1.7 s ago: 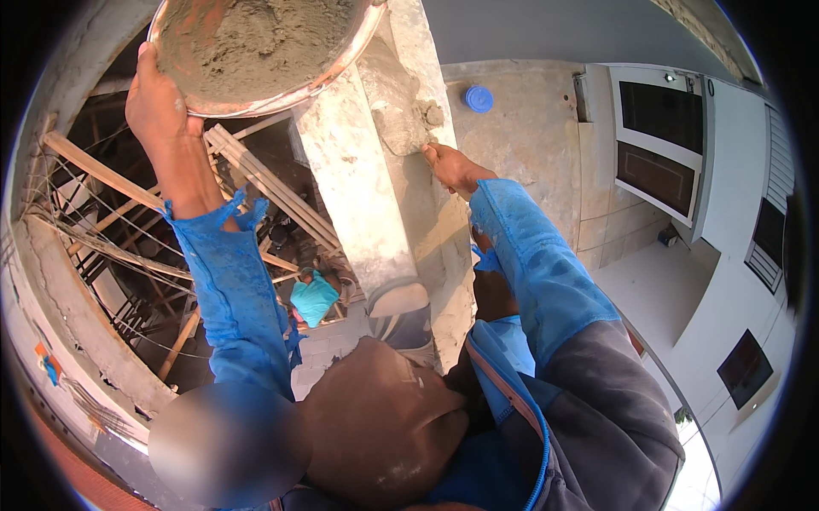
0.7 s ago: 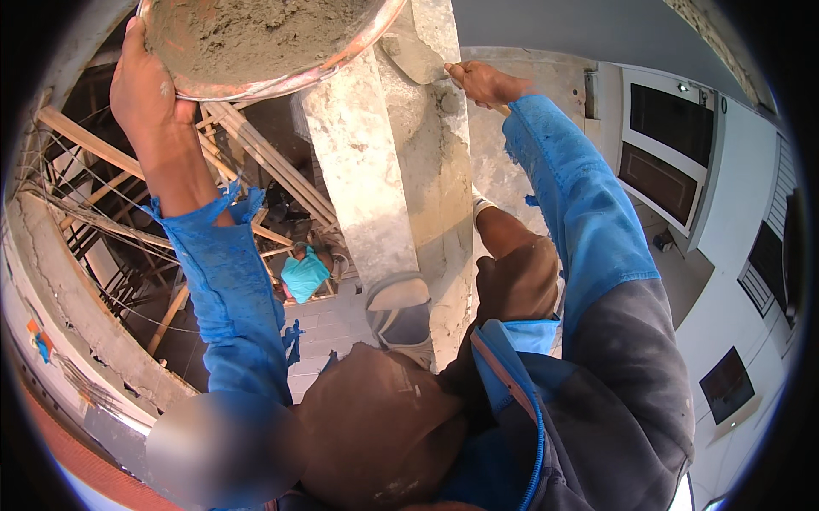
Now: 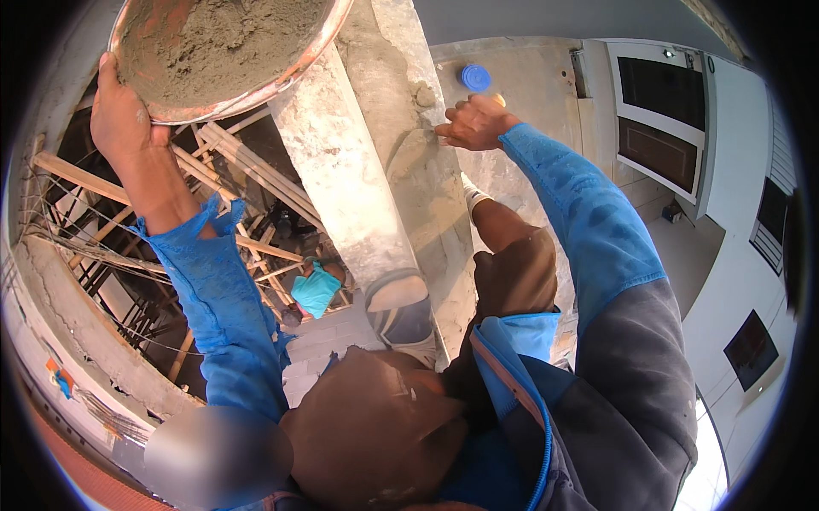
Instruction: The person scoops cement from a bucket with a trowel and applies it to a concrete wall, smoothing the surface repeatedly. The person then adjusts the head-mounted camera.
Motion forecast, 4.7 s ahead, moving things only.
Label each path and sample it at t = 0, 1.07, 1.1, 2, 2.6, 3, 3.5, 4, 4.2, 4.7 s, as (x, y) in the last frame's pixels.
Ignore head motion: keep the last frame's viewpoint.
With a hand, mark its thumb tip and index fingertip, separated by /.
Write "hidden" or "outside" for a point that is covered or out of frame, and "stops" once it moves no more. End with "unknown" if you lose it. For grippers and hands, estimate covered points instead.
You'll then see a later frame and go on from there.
worn orange plastic bucket: (228, 41) (222, 55) (223, 53) (255, 27) (241, 25) (237, 7) (259, 30) (294, 27) (304, 27) (292, 18)
wooden-handled metal trowel: (416, 144) (406, 146) (410, 160) (450, 94) outside (308, 15) (335, 50) (293, 81) (289, 98) (479, 101)
left hand: (111, 58)/(129, 49) (115, 67)/(130, 60) (115, 66)/(130, 57) (121, 47)/(150, 39) (178, 38)/(209, 72) (221, 14)/(233, 69) (211, 47)/(229, 90) (182, 50)/(215, 73) (174, 45)/(214, 42) (146, 36)/(180, 31)
right hand: (448, 142)/(450, 130) (429, 155)/(435, 162) (433, 172)/(439, 178) (441, 136)/(456, 129) (358, 34)/outside (358, 73)/(329, 25) (390, 66)/(402, 42) (336, 107)/(353, 114) (340, 113)/(338, 146) (488, 145)/(477, 153)

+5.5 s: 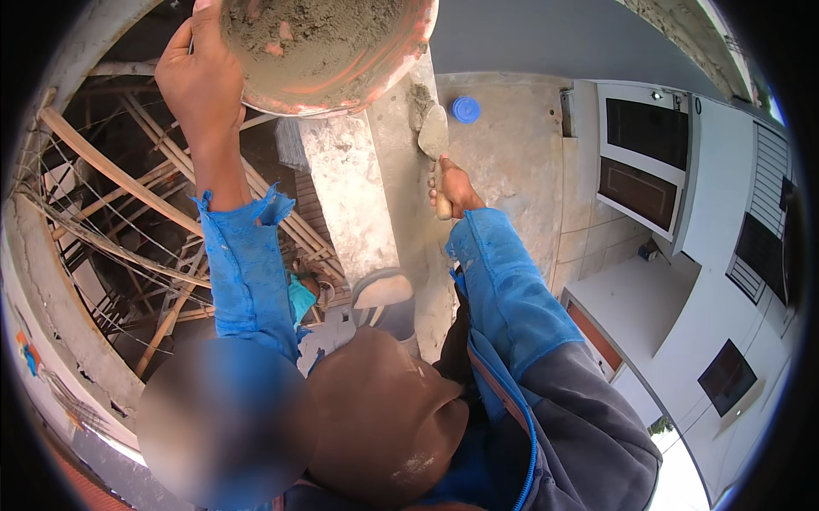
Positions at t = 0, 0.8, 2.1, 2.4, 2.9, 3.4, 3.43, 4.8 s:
worn orange plastic bucket: (326, 36) (323, 38) (315, 51) (314, 50) (307, 53) (316, 50) (315, 50) (333, 36)
wooden-handled metal trowel: (434, 139) (461, 187) (426, 204) (433, 222) (440, 255) (424, 152) (424, 142) (437, 67)
left hand: (199, 6)/(225, 6) (201, 4)/(227, 5) (196, 6)/(220, 8) (200, 3)/(221, 8) outside/(220, 3) outside/(220, 1) outside/(219, 1) outside
right hand: (442, 155)/(429, 170) (475, 193)/(463, 205) (429, 222)/(420, 234) (433, 239)/(420, 244) (440, 264)/(425, 272) (425, 170)/(407, 178) (424, 158)/(406, 166) (428, 96)/(444, 89)

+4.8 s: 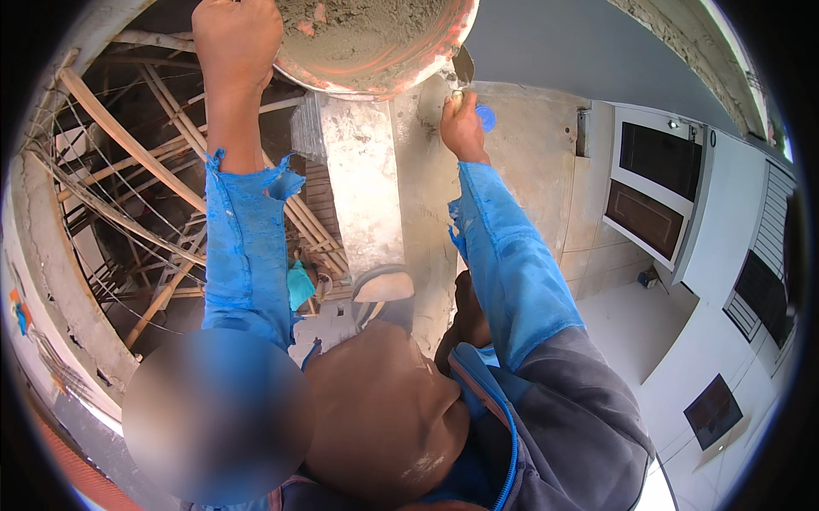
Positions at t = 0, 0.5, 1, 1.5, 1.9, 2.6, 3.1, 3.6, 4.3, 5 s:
worn orange plastic bucket: (369, 26) (397, 3) (374, 2) (397, 6) (419, 20) outside (360, 8) (352, 20) (343, 20) (344, 30)
wooden-handled metal trowel: (462, 72) outside (364, 21) (406, 8) (446, 38) (376, 70) (460, 76) (449, 100) (455, 191) (439, 90)
left hand: outside outside outside outside outside/(371, 13) outside outside outside outside outside
right hand: (450, 99)/(467, 94) (469, 57)/(476, 30) (423, 78)/(423, 36) (455, 75)/(460, 40) (446, 97)/(461, 83) (430, 137)/(382, 134) (451, 102)/(462, 99) (461, 117)/(449, 129) (461, 205)/(446, 210) (443, 106)/(436, 122)

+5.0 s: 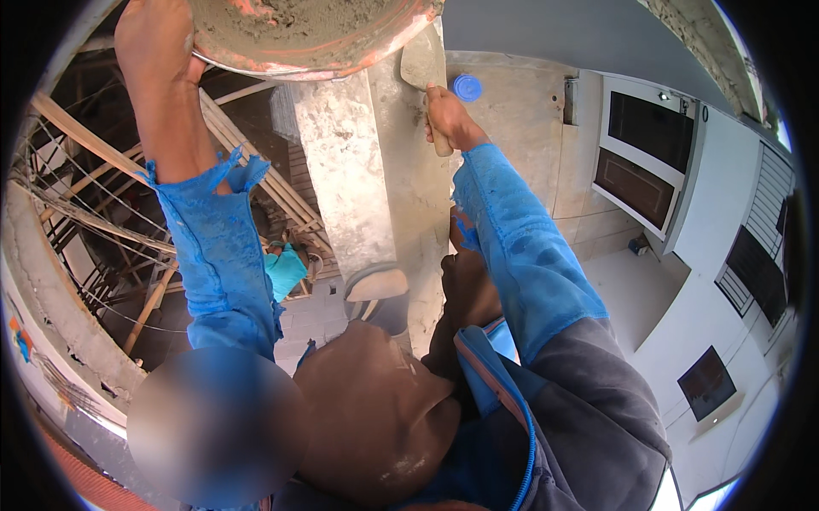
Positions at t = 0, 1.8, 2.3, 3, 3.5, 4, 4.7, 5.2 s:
worn orange plastic bucket: (314, 15) hidden (254, 11) (284, 4) outside outside outside outside
wooden-handled metal trowel: (425, 69) (438, 197) (420, 90) (440, 236) (552, 33) (412, 0) (287, 47) (513, 6)
right hand: (431, 86)/(423, 103) (463, 194)/(467, 196) (453, 101)/(459, 104) (440, 246)/(418, 256) (524, 114)/(528, 92) (430, 78)/(438, 43) (316, 141)/(297, 111) (467, 69)/(475, 56)

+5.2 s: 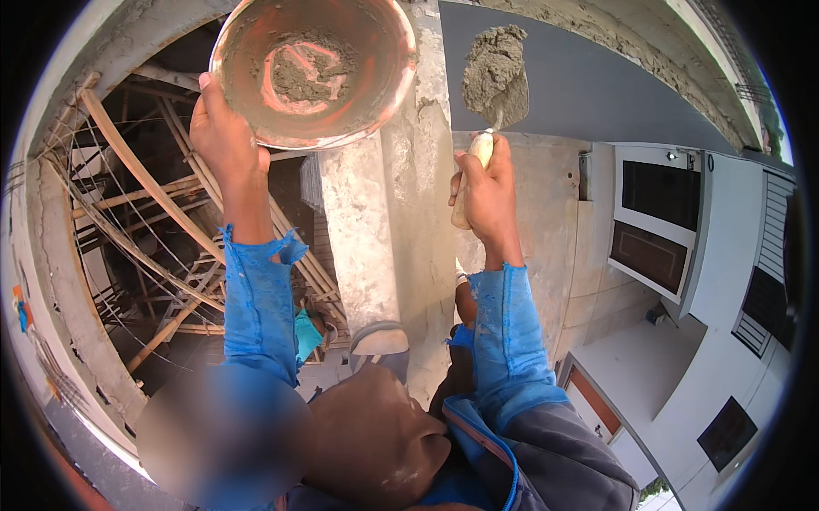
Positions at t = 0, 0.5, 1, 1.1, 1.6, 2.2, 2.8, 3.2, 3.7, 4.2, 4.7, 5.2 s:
worn orange plastic bucket: (314, 66) (309, 76) (315, 82) (311, 85) (295, 88) (292, 84) (302, 98) (298, 90) (302, 106) (303, 87) (299, 87) (296, 93)
wooden-handled metal trowel: (495, 95) (458, 96) (427, 151) (433, 148) (411, 117) (421, 120) (429, 261) (423, 192) (444, 112) (443, 171) (454, 140) (437, 106)
left hand: (201, 79)/(235, 68) (200, 76)/(227, 66) (204, 67)/(218, 62) (204, 66)/(217, 64) (204, 66)/(213, 60) (206, 61)/(214, 58) (209, 60)/(218, 58) (205, 58)/(214, 54) (201, 72)/(204, 65) (210, 62)/(220, 60) (209, 62)/(217, 58) (213, 61)/(213, 57)
right hand: (458, 154)/(467, 142) (465, 115)/(462, 126) (440, 168)/(440, 182) (448, 165)/(447, 181) (426, 128)/(427, 137) (434, 136)/(436, 148) (451, 273)/(456, 275) (454, 193)/(461, 186) (456, 119)/(455, 136) (450, 194)/(451, 205) (465, 154)/(454, 169) (451, 115)/(454, 129)

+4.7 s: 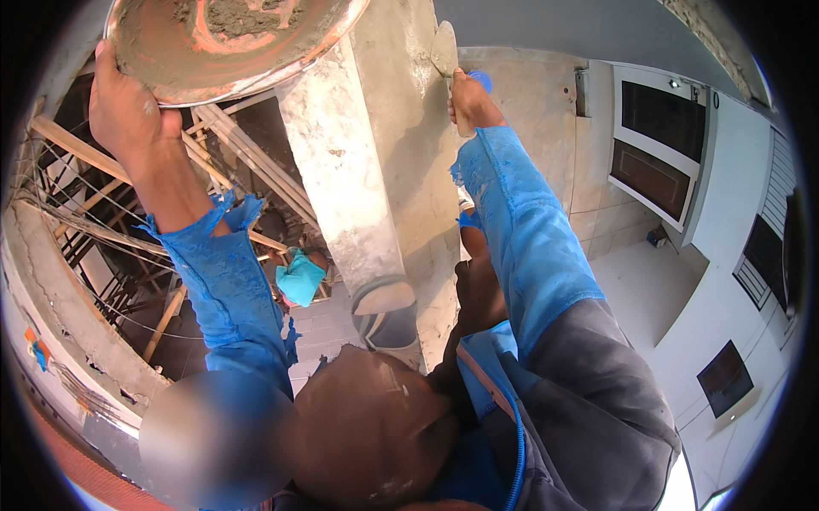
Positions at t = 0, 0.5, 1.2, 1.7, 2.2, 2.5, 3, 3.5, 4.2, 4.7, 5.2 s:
worn orange plastic bucket: (234, 26) (233, 34) (238, 29) (234, 28) (232, 34) (262, 7) outside outside outside (342, 12) (324, 18)
wooden-handled metal trowel: (445, 56) (421, 20) (455, 124) (450, 156) (431, 38) (426, 171) outside (295, 18) outside (344, 40) (283, 78)
left hand: (111, 42)/(125, 33) (116, 39)/(121, 34) (114, 43)/(126, 35) (113, 45)/(131, 34) (113, 31)/(130, 20) (117, 36)/(146, 17) outside outside outside outside (179, 33)/(221, 33)
right hand: (460, 72)/(448, 89) (439, 29)/(444, 44) (458, 138)/(448, 152) (451, 170)/(441, 181) (453, 56)/(449, 68) (456, 189)/(453, 197) (391, 26)/outside (383, 36)/outside (451, 29)/outside (388, 105)/(388, 85) (299, 129)/(287, 131)

